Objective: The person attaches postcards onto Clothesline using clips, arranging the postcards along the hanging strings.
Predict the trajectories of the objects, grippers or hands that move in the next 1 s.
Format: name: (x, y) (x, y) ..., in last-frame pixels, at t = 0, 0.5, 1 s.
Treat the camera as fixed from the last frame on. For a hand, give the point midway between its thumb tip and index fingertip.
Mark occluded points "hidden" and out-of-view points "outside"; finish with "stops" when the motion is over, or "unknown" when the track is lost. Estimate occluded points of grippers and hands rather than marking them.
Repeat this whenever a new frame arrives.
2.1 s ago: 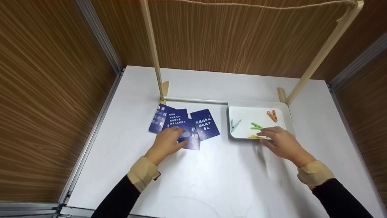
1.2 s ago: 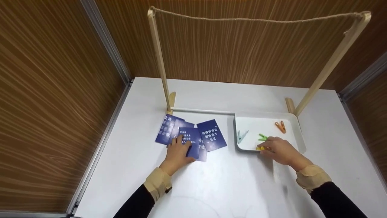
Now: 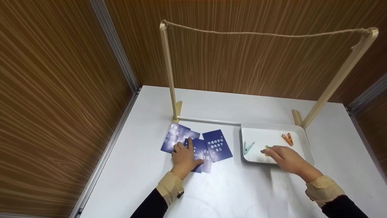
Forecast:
navy postcard with several lines of small Chinese text: (194, 154) (187, 149) (192, 122)
yellow clothespin: (262, 154) (258, 151) (246, 132)
left hand: (199, 147) (189, 138) (192, 114)
right hand: (266, 150) (258, 149) (245, 135)

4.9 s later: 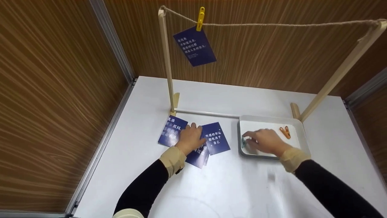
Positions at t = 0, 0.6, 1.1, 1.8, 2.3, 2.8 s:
navy postcard with three-line Chinese quote: (215, 138) (216, 138) (216, 138) (222, 127) (228, 74) (230, 56)
light blue clothespin: (244, 142) (247, 139) (250, 137) (252, 126) (257, 52) (245, 13)
left hand: (207, 133) (212, 132) (212, 130) (216, 114) (216, 66) (219, 50)
right hand: (249, 137) (248, 138) (250, 141) (251, 126) (259, 50) outside

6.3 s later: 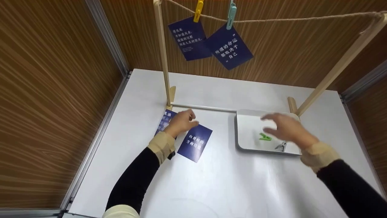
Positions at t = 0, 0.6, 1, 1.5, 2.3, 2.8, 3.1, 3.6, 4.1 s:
navy postcard with two lines of large Chinese text: (195, 143) (195, 143) (196, 143) (195, 143) (193, 144) (193, 143) (194, 135) (249, 74) (261, 51)
green clothespin: (265, 137) (264, 140) (258, 142) (261, 143) (255, 147) (256, 139) (274, 119) (289, 42) (279, 7)
left hand: (200, 119) (200, 130) (198, 132) (198, 132) (198, 133) (197, 131) (200, 119) (239, 67) (248, 49)
right hand: (266, 120) (265, 138) (257, 140) (258, 140) (255, 147) (259, 138) (277, 116) (292, 38) (284, 2)

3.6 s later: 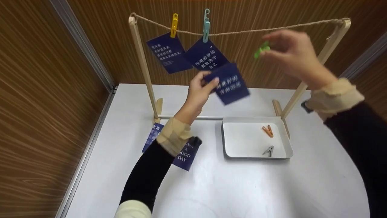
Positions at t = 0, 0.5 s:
navy postcard with two lines of large Chinese text: (229, 84) (238, 61)
green clothespin: (262, 51) (249, 20)
left hand: (219, 77) (226, 60)
right hand: (265, 47) (254, 14)

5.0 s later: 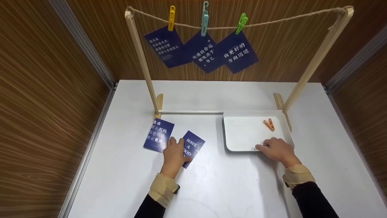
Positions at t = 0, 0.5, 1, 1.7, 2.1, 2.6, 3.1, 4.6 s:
navy HAVE A GOOD DAY postcard: (189, 148) (190, 149) (189, 147) (192, 139) (198, 126) (198, 129) (218, 118) hidden
gray clothespin: hidden hidden hidden hidden hidden (265, 143) (270, 134) hidden
left hand: (190, 148) (191, 148) (188, 147) (191, 136) (194, 127) (195, 127) (214, 117) unknown
right hand: (265, 147) (265, 147) (265, 147) (263, 146) (264, 146) (262, 144) (265, 137) unknown

